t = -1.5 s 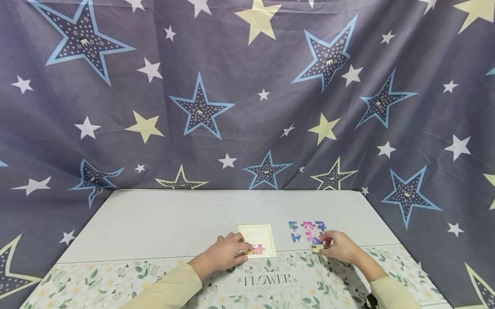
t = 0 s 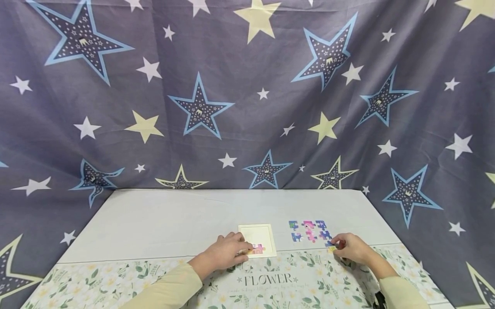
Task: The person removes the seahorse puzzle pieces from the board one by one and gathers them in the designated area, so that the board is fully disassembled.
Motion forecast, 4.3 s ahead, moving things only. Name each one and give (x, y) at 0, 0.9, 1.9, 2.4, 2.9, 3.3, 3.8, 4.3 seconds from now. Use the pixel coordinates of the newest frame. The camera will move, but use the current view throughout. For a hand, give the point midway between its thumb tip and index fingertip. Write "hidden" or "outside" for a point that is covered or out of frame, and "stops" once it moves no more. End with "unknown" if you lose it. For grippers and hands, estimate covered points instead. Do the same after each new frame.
right hand: (326, 248) (326, 247) (325, 243) (310, 236) (292, 235) (282, 236) (271, 238) (258, 241)

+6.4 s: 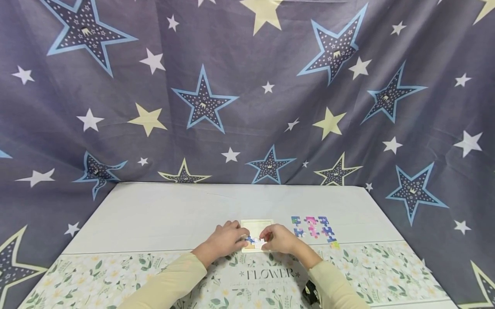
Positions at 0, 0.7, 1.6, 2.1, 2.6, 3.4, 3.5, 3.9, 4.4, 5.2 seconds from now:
pink puzzle piece: (261, 244) (261, 243) (272, 242) (284, 242) (298, 243) (312, 246) (313, 246) (316, 247) stops
right hand: (256, 243) (257, 243) (271, 241) (282, 241) (295, 241) (309, 244) (310, 244) (314, 246) stops

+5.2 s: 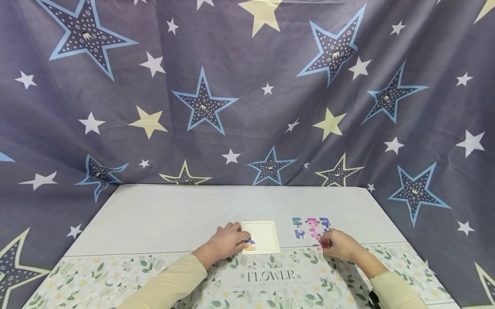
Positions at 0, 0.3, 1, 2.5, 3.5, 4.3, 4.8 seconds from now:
right hand: (317, 249) (318, 249) (317, 248) (291, 236) (256, 239) (247, 243) (247, 243)

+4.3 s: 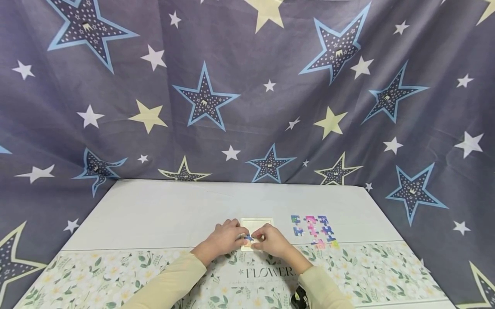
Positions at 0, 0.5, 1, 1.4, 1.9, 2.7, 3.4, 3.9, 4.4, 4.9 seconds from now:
peach and blue puzzle piece: (249, 242) (248, 241) (248, 241) (248, 241) (250, 240) (257, 240) (266, 240) (273, 241) (282, 241) (289, 241)
right hand: (246, 240) (246, 240) (246, 241) (246, 241) (248, 240) (255, 239) (264, 240) (271, 240) (279, 240) (286, 241)

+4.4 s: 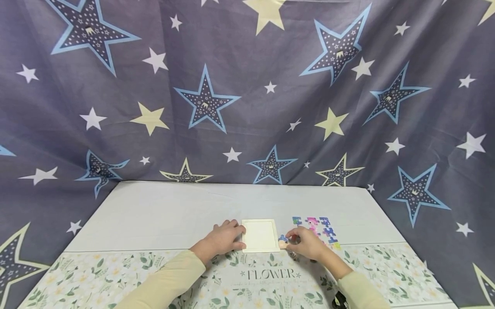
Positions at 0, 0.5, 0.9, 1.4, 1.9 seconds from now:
peach and blue puzzle piece: (283, 243) (290, 243) (297, 244) (301, 246) hidden
right hand: (281, 242) (288, 242) (294, 242) (299, 244) unknown

